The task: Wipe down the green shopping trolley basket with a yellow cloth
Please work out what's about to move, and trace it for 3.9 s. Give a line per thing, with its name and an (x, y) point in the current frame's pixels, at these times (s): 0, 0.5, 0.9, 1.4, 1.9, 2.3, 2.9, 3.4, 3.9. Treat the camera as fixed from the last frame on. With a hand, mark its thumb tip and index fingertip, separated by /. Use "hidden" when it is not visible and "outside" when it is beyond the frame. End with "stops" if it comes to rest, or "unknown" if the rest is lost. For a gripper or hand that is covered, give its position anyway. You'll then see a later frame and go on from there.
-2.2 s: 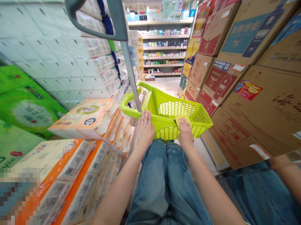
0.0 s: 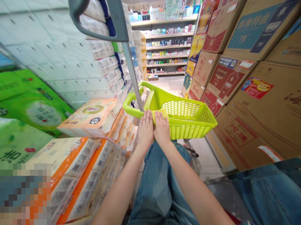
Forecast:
yellow cloth: (160, 115) (187, 122) (160, 115) (185, 121) (163, 116) (182, 121) (164, 116) (185, 121) (162, 115)
right hand: (160, 125)/(156, 113) (185, 132)/(182, 118) (159, 125)/(156, 113) (183, 133)/(180, 118) (165, 128)/(157, 113) (183, 133)/(178, 118) (165, 128)/(159, 114) (183, 133)/(180, 118) (163, 128)/(157, 113)

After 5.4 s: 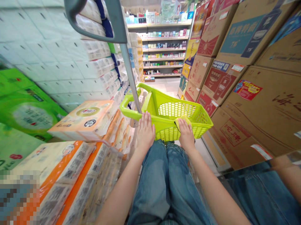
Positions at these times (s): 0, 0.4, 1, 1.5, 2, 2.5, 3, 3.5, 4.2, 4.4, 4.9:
yellow cloth: (183, 122) (176, 121) (175, 120) (173, 121) (175, 121) (162, 118) (178, 122) (157, 116) (180, 122) (159, 116) (180, 122)
right hand: (183, 133)/(178, 120) (174, 132)/(170, 118) (177, 133)/(171, 118) (171, 132)/(169, 118) (177, 134)/(171, 118) (163, 130)/(159, 115) (179, 135)/(174, 120) (157, 127)/(152, 114) (178, 133)/(175, 118) (160, 128)/(156, 115) (180, 134)/(175, 119)

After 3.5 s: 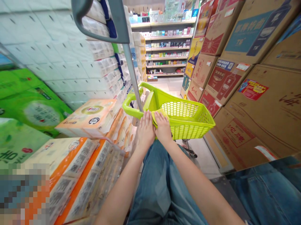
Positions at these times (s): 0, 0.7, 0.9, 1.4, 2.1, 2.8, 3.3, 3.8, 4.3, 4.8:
yellow cloth: (159, 115) (182, 121) (161, 115) (182, 121) (163, 117) (163, 117) (181, 121) (159, 115) (183, 122) (159, 114)
right hand: (159, 126)/(154, 113) (179, 132)/(177, 117) (162, 127)/(158, 114) (182, 133)/(177, 118) (164, 129)/(159, 114) (164, 129)/(160, 114) (181, 132)/(176, 118) (160, 127)/(155, 113) (183, 133)/(178, 118) (159, 126)/(154, 113)

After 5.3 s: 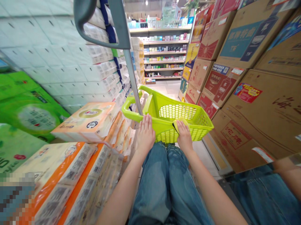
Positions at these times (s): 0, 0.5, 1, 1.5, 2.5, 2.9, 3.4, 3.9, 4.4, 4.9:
yellow cloth: (181, 124) (162, 119) (175, 122) (177, 122) (180, 124) (164, 120) (182, 124) (165, 120) (180, 124) (166, 120)
right hand: (181, 135)/(176, 121) (164, 132)/(159, 117) (176, 135)/(170, 120) (175, 134)/(172, 119) (177, 135)/(174, 120) (165, 133)/(159, 118) (179, 136)/(177, 121) (167, 134)/(161, 119) (177, 135)/(174, 120) (168, 133)/(162, 118)

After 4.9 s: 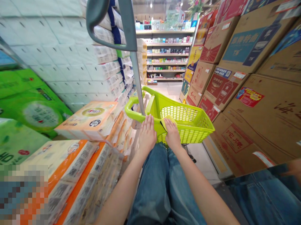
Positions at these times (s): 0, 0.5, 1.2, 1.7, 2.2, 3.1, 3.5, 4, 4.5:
yellow cloth: (168, 121) (184, 125) (183, 125) (160, 120) (183, 125) (180, 125) (176, 124) (177, 124) (166, 121)
right hand: (170, 134)/(164, 119) (181, 136)/(178, 122) (182, 137)/(178, 123) (162, 132)/(158, 118) (182, 137)/(178, 123) (180, 137)/(175, 122) (174, 136)/(171, 121) (178, 137)/(173, 122) (167, 134)/(163, 119)

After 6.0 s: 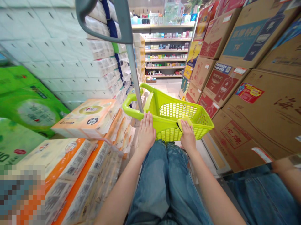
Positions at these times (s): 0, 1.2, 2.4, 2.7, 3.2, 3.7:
green shopping trolley: (168, 116) (168, 116) (167, 117) (164, 118) (155, 119) (147, 119)
yellow cloth: (185, 123) (171, 120) (178, 123) (174, 124) (193, 139) (177, 134)
left hand: (152, 128)/(152, 114) (153, 127)/(151, 114) (166, 129)/(167, 118) (163, 132)/(168, 118) (152, 135)/(164, 126) (151, 138)/(157, 125)
right hand: (184, 135)/(179, 120) (170, 131)/(167, 117) (177, 133)/(173, 120) (171, 135)/(167, 122) (193, 152)/(188, 135) (175, 147)/(170, 130)

